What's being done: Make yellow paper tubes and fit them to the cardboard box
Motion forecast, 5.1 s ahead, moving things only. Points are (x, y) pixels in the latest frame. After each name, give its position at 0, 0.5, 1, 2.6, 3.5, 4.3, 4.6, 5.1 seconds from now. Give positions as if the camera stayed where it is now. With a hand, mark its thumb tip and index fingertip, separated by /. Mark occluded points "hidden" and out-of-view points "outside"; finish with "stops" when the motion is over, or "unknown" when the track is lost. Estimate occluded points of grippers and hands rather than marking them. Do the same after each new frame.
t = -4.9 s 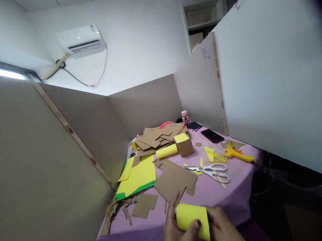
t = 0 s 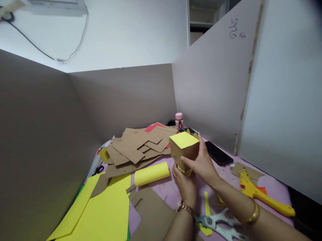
long yellow paper tube: (152, 174) (152, 174) (152, 174) (159, 174) (154, 166) (154, 164) (152, 163) (148, 163)
left hand: (189, 170)/(179, 162) (189, 170)/(181, 162) (191, 176)/(181, 162) (146, 171)/(141, 174) (143, 168)/(142, 168) (146, 165)/(147, 164) (143, 164)/(145, 163) (140, 162)/(142, 162)
right hand: (184, 157)/(199, 134) (183, 157)/(199, 134) (183, 159)/(198, 136) (182, 159)/(196, 136) (180, 159)/(196, 137) (180, 159)/(195, 135) (181, 157)/(193, 135) (184, 156)/(190, 132)

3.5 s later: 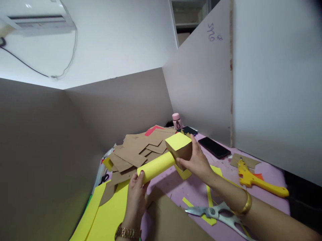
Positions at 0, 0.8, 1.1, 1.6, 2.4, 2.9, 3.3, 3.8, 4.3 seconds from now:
long yellow paper tube: (156, 167) (157, 165) (155, 164) (152, 165) (147, 173) (161, 171) stops
left hand: (145, 170)/(144, 171) (148, 167)/(148, 167) (145, 167)/(147, 166) (142, 166)/(144, 165) (139, 172)/(136, 172) (152, 171)/(151, 169) stops
right hand: (179, 158)/(191, 135) (178, 158)/(191, 134) (180, 156)/(188, 133) (182, 154)/(185, 131) (185, 154)/(187, 132) (188, 153)/(187, 132) (188, 153)/(187, 133) (188, 154)/(186, 133) (189, 162)/(188, 134)

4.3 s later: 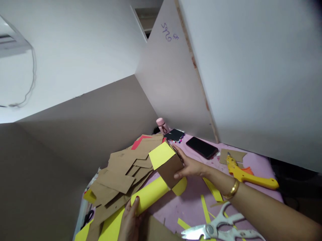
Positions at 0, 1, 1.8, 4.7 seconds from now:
left hand: (140, 199)/(140, 195) (140, 199)/(140, 195) (139, 205)/(142, 199) unknown
right hand: (175, 180)/(172, 143) (180, 187)/(172, 155) (180, 188)/(172, 163) (180, 179)/(174, 147)

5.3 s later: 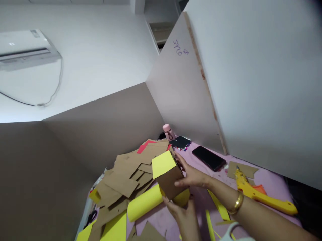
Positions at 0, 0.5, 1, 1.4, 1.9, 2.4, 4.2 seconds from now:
short yellow paper tube: (182, 198) (179, 195) (177, 192) (178, 195) (180, 196) (177, 195) (172, 192)
cardboard box with yellow top: (170, 175) (168, 177) (179, 164) (174, 169) (179, 171) (179, 172) (176, 167)
left hand: (187, 195)/(163, 195) (185, 181)/(179, 176) (182, 197)/(168, 178) (182, 205)/(176, 183) (180, 204)/(178, 179) (185, 199)/(163, 178) (182, 198)/(168, 174)
right hand: (175, 188)/(175, 151) (174, 185)/(176, 153) (183, 164)/(183, 151) (180, 166)/(176, 164) (182, 172)/(182, 159) (182, 172)/(182, 162) (175, 176)/(186, 153)

